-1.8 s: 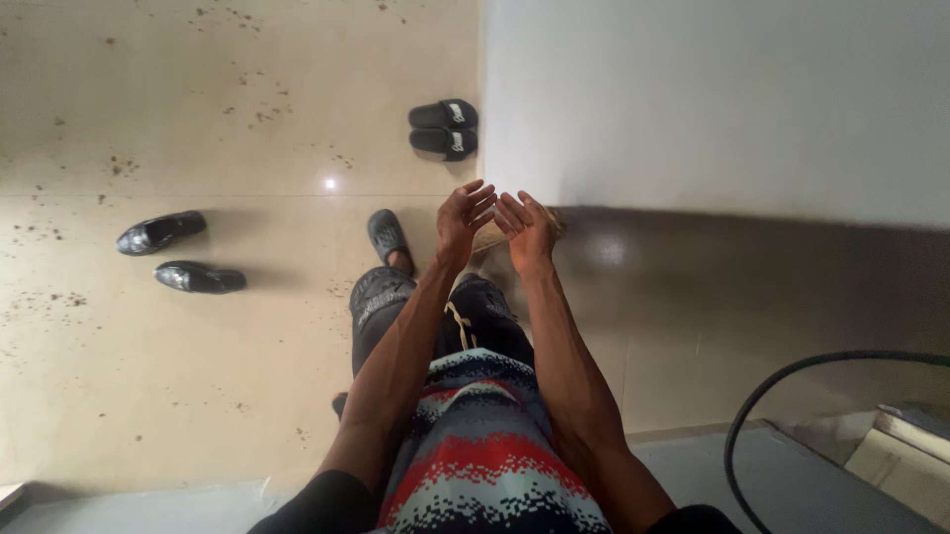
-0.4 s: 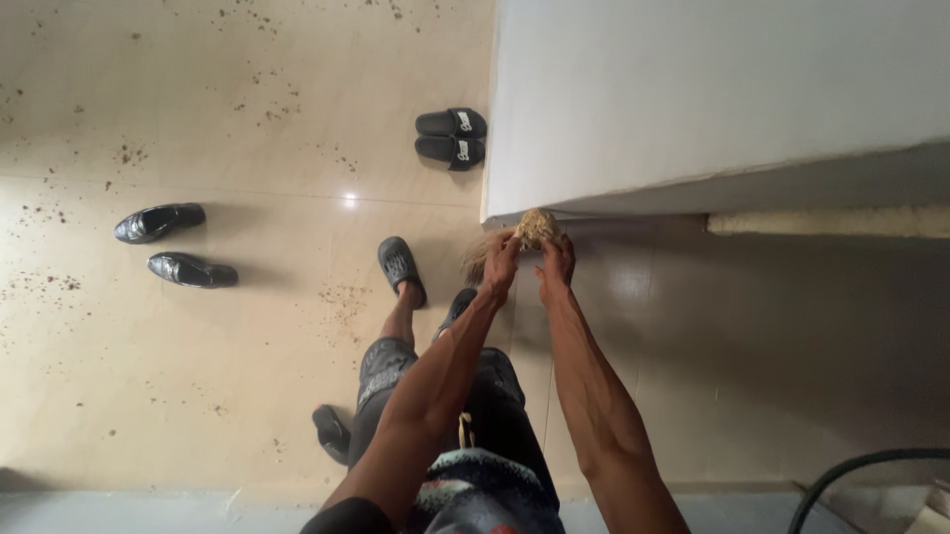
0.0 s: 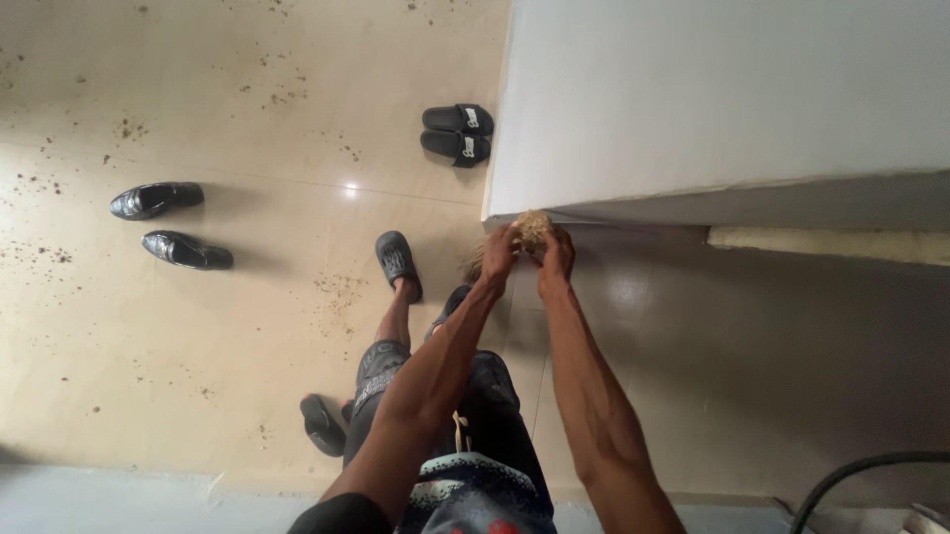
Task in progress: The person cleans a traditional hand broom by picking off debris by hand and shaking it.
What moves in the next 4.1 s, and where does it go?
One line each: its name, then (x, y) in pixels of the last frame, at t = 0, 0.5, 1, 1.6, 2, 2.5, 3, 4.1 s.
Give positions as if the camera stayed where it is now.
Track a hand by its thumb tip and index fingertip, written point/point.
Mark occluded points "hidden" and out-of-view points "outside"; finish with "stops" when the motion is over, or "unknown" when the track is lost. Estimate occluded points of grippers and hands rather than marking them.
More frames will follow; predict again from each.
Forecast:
straw hand broom: (517, 239) (462, 226) (386, 162) (349, 120) (351, 103) (392, 114) (460, 96) (456, 61)
left hand: (514, 227)/(523, 226) (464, 227)/(479, 234) (411, 191)/(435, 198) (389, 167)/(401, 174) (389, 154)/(399, 161) (401, 155)/(412, 162) (390, 127)/(401, 135) (384, 73)/(399, 89)
right hand: (547, 230)/(549, 222) (486, 235)/(501, 233) (456, 239)/(446, 225) (374, 182)/(392, 182) (376, 166)/(392, 173) (392, 186)/(410, 171) (444, 144)/(465, 142) (453, 110)/(468, 106)

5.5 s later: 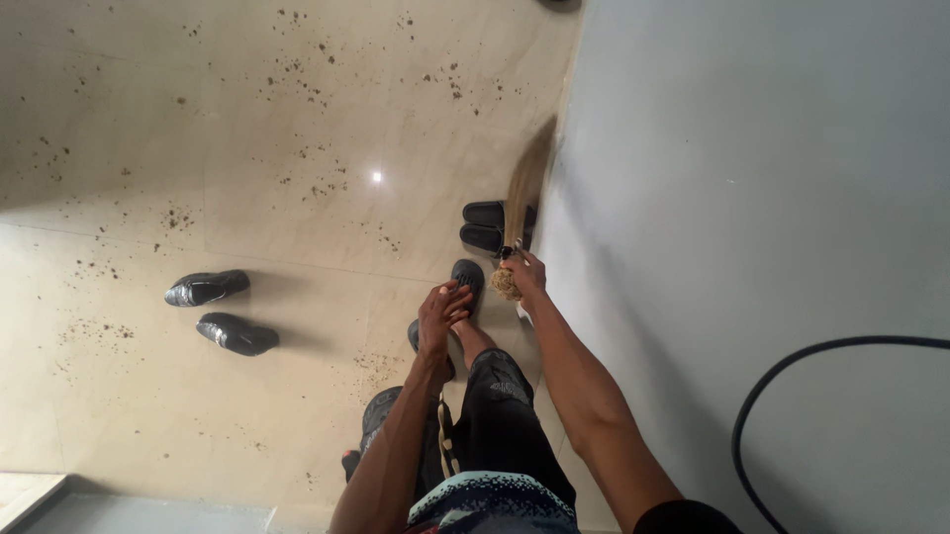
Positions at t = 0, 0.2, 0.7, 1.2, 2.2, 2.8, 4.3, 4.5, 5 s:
straw hand broom: (518, 211) (507, 207) (480, 220) (490, 243) (505, 196) (511, 192) (538, 183) (516, 167) (520, 152)
left hand: (442, 288)/(454, 282) (441, 290)/(452, 284) (432, 296)/(443, 288) (425, 301)/(437, 291) (441, 251)/(453, 246) (445, 229)/(458, 228) (426, 197)/(443, 200) (431, 196)/(446, 199) (430, 187)/(446, 190)
right hand: (502, 263)/(514, 249) (507, 277)/(519, 256) (482, 286)/(494, 264) (483, 308)/(487, 298) (504, 272)/(518, 255) (501, 265)/(519, 252) (508, 243)/(527, 239) (506, 233)/(526, 222) (509, 219)/(526, 209)

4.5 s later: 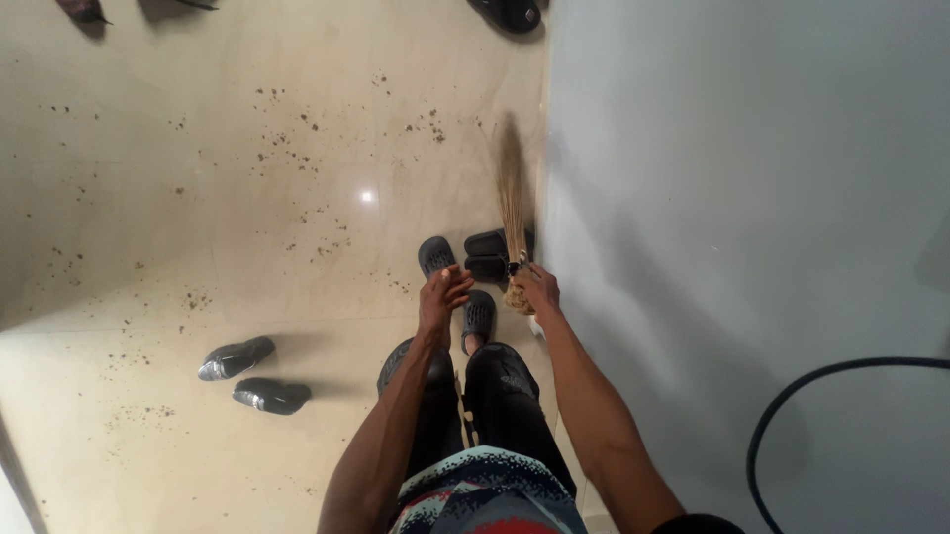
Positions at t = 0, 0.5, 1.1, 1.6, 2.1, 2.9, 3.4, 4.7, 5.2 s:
straw hand broom: (514, 217) (515, 203) (522, 208) (525, 215) (502, 204) (526, 213) (503, 219) (484, 239) (470, 232)
right hand: (514, 281)/(530, 264) (515, 268)/(528, 253) (515, 277)/(531, 264) (513, 289)/(527, 275) (500, 266)/(515, 252) (516, 278)/(525, 269) (507, 292)/(518, 277) (493, 307)/(502, 292) (487, 312)/(495, 292)

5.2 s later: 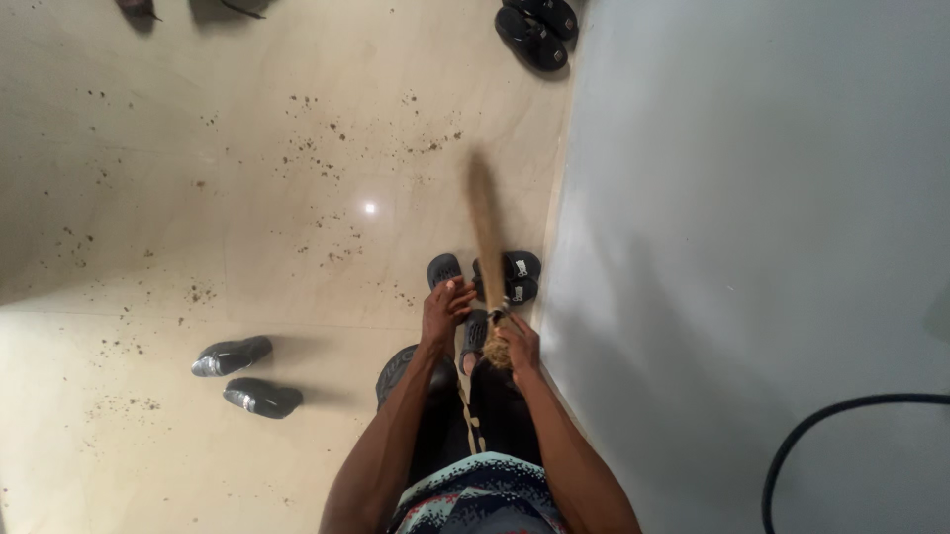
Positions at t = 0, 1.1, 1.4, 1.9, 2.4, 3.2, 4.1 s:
straw hand broom: (488, 252) (474, 207) (513, 212) (540, 195) (558, 181) (557, 181) (541, 198)
left hand: (448, 283)/(461, 277) (443, 256)/(454, 252) (439, 241)/(451, 239) (468, 220)/(479, 221) (484, 199)/(494, 202) (498, 191)/(506, 194) (477, 222)/(487, 223)
right hand: (498, 331)/(506, 313) (495, 265)/(503, 256) (517, 280)/(531, 268) (540, 269)/(552, 256) (548, 256)/(563, 246) (549, 253)/(564, 243) (535, 262)/(548, 253)

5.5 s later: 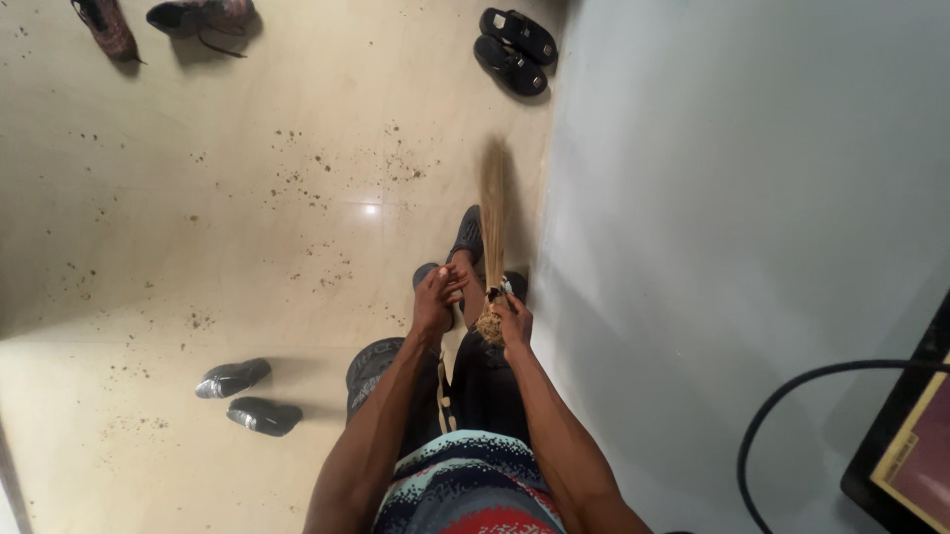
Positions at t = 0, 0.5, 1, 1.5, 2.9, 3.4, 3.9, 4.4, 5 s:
straw hand broom: (494, 240) (476, 240) (458, 234) (445, 250) (477, 219) (523, 214) (522, 203) (507, 196) (511, 205)
left hand: (442, 270)/(454, 267) (440, 272)/(452, 267) (434, 275)/(447, 271) (434, 272)/(445, 269) (442, 259)/(453, 256) (456, 254)/(467, 252) stops
right hand: (493, 307)/(505, 294) (487, 315)/(495, 298) (472, 301)/(480, 284) (466, 324)/(476, 305) (490, 296)/(502, 278) (520, 290)/(534, 272) (530, 277)/(542, 262) (514, 260)/(526, 243) (524, 279)/(532, 261)

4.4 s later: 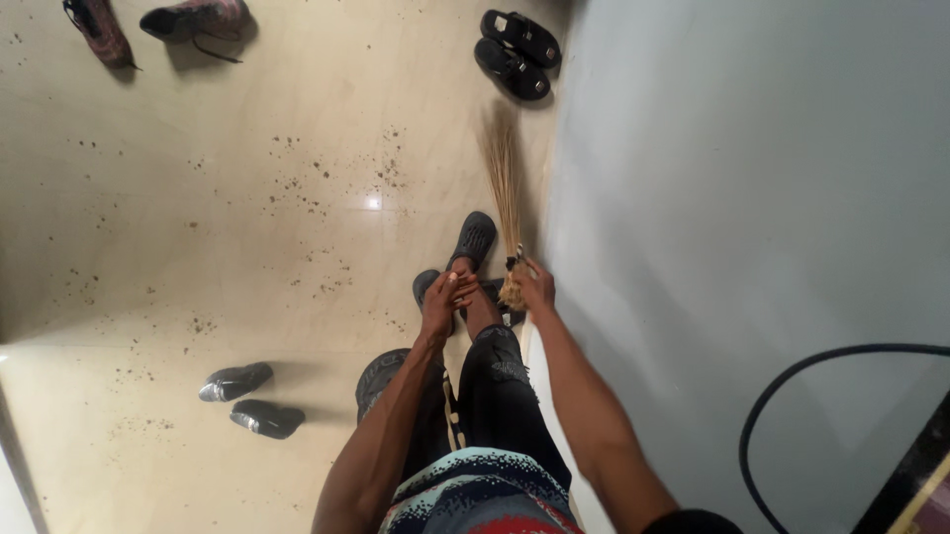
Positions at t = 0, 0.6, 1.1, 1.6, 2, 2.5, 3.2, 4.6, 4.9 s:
straw hand broom: (508, 211) (512, 219) (492, 207) (503, 221) (465, 210) (451, 212) (449, 244) (535, 289) (546, 282)
left hand: (451, 274)/(464, 270) (455, 275)/(467, 272) (445, 275)/(458, 271) (436, 277)/(451, 271) (436, 279)/(450, 273) (432, 281)/(447, 275) (438, 290)/(448, 289) (563, 300)/(569, 289) (577, 300)/(582, 277)
right hand: (513, 276)/(526, 257) (524, 295)/(532, 276) (495, 266)/(505, 252) (495, 285)/(511, 272) (484, 288)/(496, 266) (472, 277)/(484, 258) (468, 305)/(480, 288) (580, 324)/(601, 306) (595, 315)/(610, 299)

